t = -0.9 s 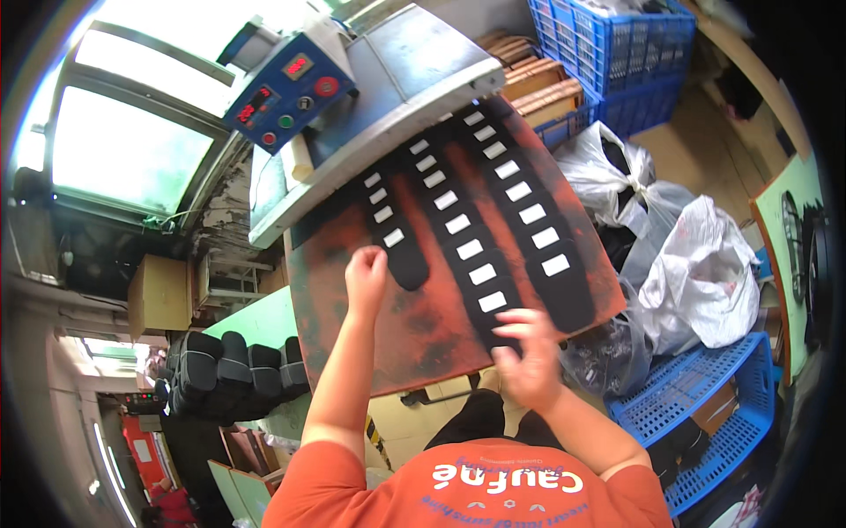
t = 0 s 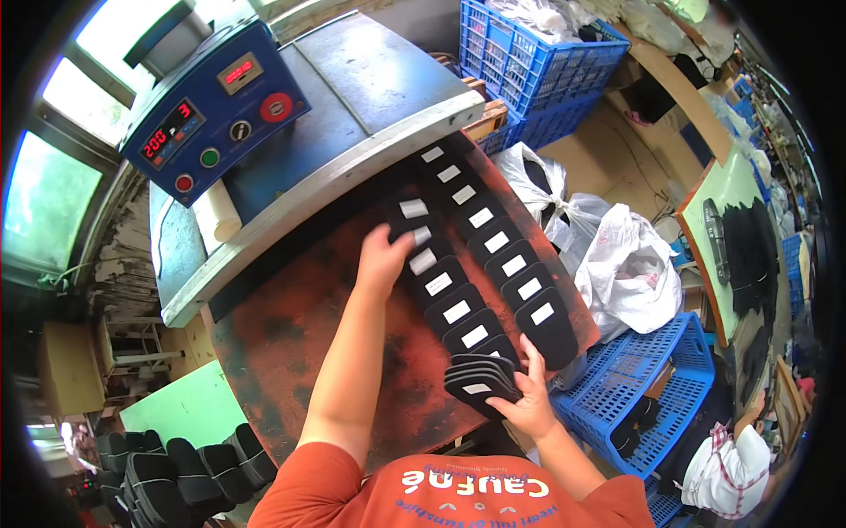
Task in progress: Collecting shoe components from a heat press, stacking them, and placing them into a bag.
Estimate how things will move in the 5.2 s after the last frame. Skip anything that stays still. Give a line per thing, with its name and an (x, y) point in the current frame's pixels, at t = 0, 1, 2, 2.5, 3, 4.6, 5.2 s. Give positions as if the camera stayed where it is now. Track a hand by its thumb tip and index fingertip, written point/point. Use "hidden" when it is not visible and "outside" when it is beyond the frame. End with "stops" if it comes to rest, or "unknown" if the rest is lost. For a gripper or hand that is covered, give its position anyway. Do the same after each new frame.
stack of black insoles: (481, 383) (458, 340) (448, 370) (452, 363) (438, 339) (480, 311) (355, 416)
left hand: (414, 240)/(408, 224) (392, 289)/(399, 241) (349, 357)/(360, 343) (455, 409)/(427, 381) (431, 376)/(408, 368) (486, 335)/(447, 297) (285, 495)/(283, 495)
right hand: (487, 403)/(499, 381) (481, 379)/(477, 337) (463, 373)/(459, 328) (465, 366)/(453, 310) (468, 375)/(448, 305) (497, 348)/(477, 279) (376, 460)/(342, 406)

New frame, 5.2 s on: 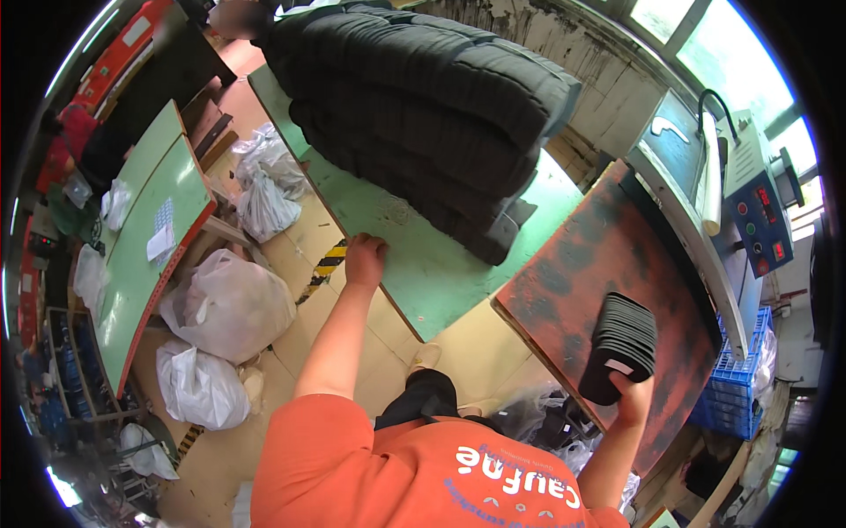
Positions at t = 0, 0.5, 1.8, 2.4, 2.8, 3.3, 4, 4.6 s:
stack of black insoles: (621, 346) (552, 345) outside (524, 514) (528, 436) (531, 467) hidden hidden
clear plastic bag of insole bundles: (535, 416) (535, 416) (535, 416) (535, 416) (535, 416) (522, 436) (548, 456) (571, 520)
thin white rubber band: hidden hidden hidden (522, 507) (531, 432) hidden hidden hidden
left hand: (382, 249)/(380, 245) (379, 235)/(378, 233) outside (522, 430)/(525, 421) (465, 453)/(461, 452) (522, 412)/(530, 401) (538, 439)/(540, 439) outside
right hand: (611, 379)/(634, 336) (546, 379)/(563, 333) outside/(562, 521) (519, 523)/(526, 512) (533, 443)/(532, 431) (529, 469)/(530, 475) (541, 501)/(537, 499) outside

